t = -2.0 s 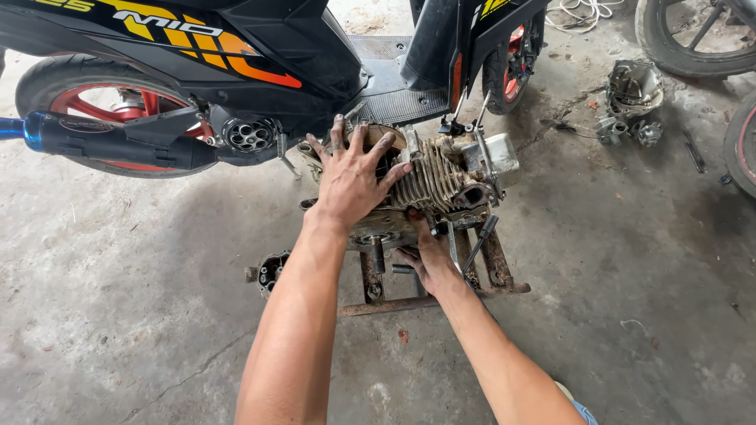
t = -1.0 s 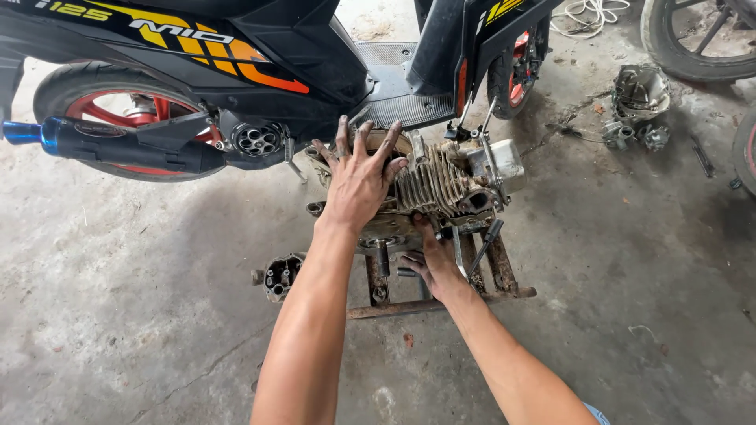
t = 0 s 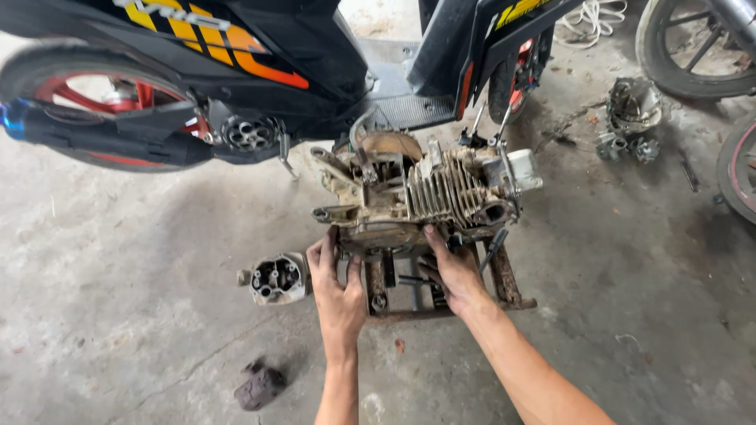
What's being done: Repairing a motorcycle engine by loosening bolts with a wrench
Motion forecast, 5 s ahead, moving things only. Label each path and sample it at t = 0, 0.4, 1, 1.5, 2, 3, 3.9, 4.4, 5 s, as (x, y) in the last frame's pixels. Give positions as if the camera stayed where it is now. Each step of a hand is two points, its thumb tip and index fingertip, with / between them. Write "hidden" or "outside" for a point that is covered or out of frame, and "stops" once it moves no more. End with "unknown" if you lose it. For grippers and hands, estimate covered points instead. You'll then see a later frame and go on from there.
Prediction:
left hand: (357, 263)/(332, 230) (359, 266)/(331, 235) (357, 274)/(332, 247) (380, 269)/(346, 260) (326, 262)/(327, 270) (333, 258)/(337, 257) (336, 262)/(342, 259) stops
right hand: (423, 227)/(440, 243) (423, 238)/(441, 252) (429, 239)/(440, 254) (459, 258)/(457, 248) (456, 279)/(457, 272) (328, 179)/(344, 138) (324, 176)/(346, 137) stops

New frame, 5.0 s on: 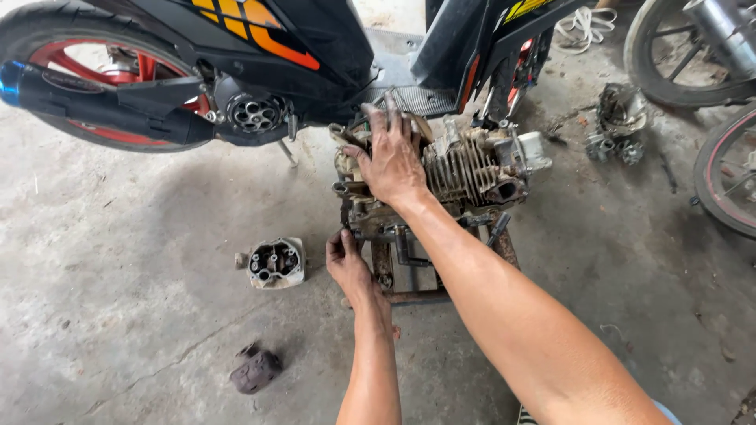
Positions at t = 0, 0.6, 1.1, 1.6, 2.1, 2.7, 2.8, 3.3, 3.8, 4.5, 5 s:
left hand: (344, 232)/(350, 233) (343, 226)/(346, 226) (344, 229)/(347, 222) (379, 166)/(365, 137) (454, 178)/(420, 132) (444, 156)/(416, 131) (441, 152)/(413, 134) (451, 147)/(418, 137) (449, 148)/(418, 138) stops
right hand: (340, 144)/(363, 109) (340, 142)/(363, 106) (340, 144)/(364, 107) (356, 123)/(364, 108) (447, 244)/(445, 253) (449, 209)/(438, 231) (441, 216)/(437, 234) (450, 213)/(445, 230) (433, 204)/(447, 231) (432, 205)/(441, 226) (435, 207)/(442, 226)

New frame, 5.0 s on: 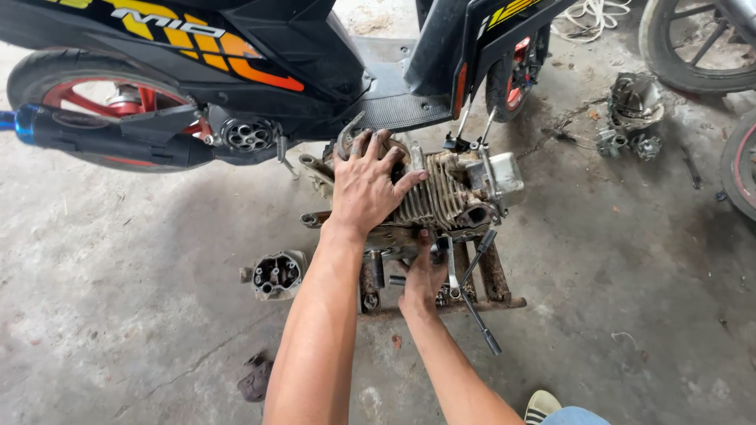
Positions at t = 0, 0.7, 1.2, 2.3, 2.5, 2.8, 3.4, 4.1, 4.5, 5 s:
left hand: (425, 173)/(400, 159) (421, 173)/(398, 160) (422, 173)/(399, 162) (424, 172)/(401, 161) (427, 170)/(403, 158) (377, 140)/(356, 123) (381, 137)/(355, 118) (384, 140)/(366, 127) stops
right hand: (422, 226)/(436, 241) (410, 224)/(440, 245) (414, 230)/(437, 245) (427, 220)/(431, 232) (414, 234)/(450, 238) (414, 238)/(455, 224) (410, 250)/(450, 237) (424, 236)/(451, 252) (422, 237)/(443, 253) (423, 234)/(440, 246)

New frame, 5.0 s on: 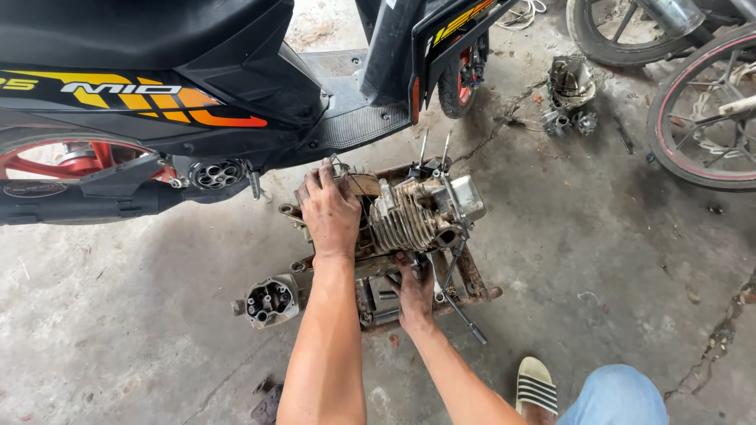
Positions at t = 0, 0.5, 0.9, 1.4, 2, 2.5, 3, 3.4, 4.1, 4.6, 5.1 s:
silver wrench: (435, 280) (435, 280) (435, 280) (435, 280) (435, 280) (435, 280) (435, 280) (435, 280) (442, 254) (454, 261) (446, 249)
right hand: (397, 254)/(414, 258) (396, 258)/(414, 264) (401, 248)/(401, 265) (391, 255)/(413, 269) (391, 255)/(412, 268) (394, 260)/(411, 267) (380, 274)/(383, 281) (418, 303)/(430, 302) (436, 260)/(438, 256) (460, 255)/(454, 250) (465, 260)/(465, 262)

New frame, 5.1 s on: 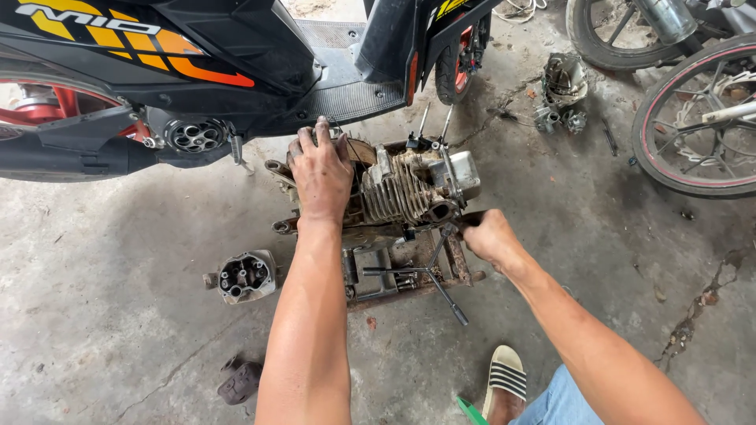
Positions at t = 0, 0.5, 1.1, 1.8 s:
silver wrench: (444, 226) (445, 225) (440, 228) (452, 287)
right hand: (460, 241)/(460, 243) (461, 237)/(461, 245) (447, 252)/(449, 252) (470, 303)/(464, 302)

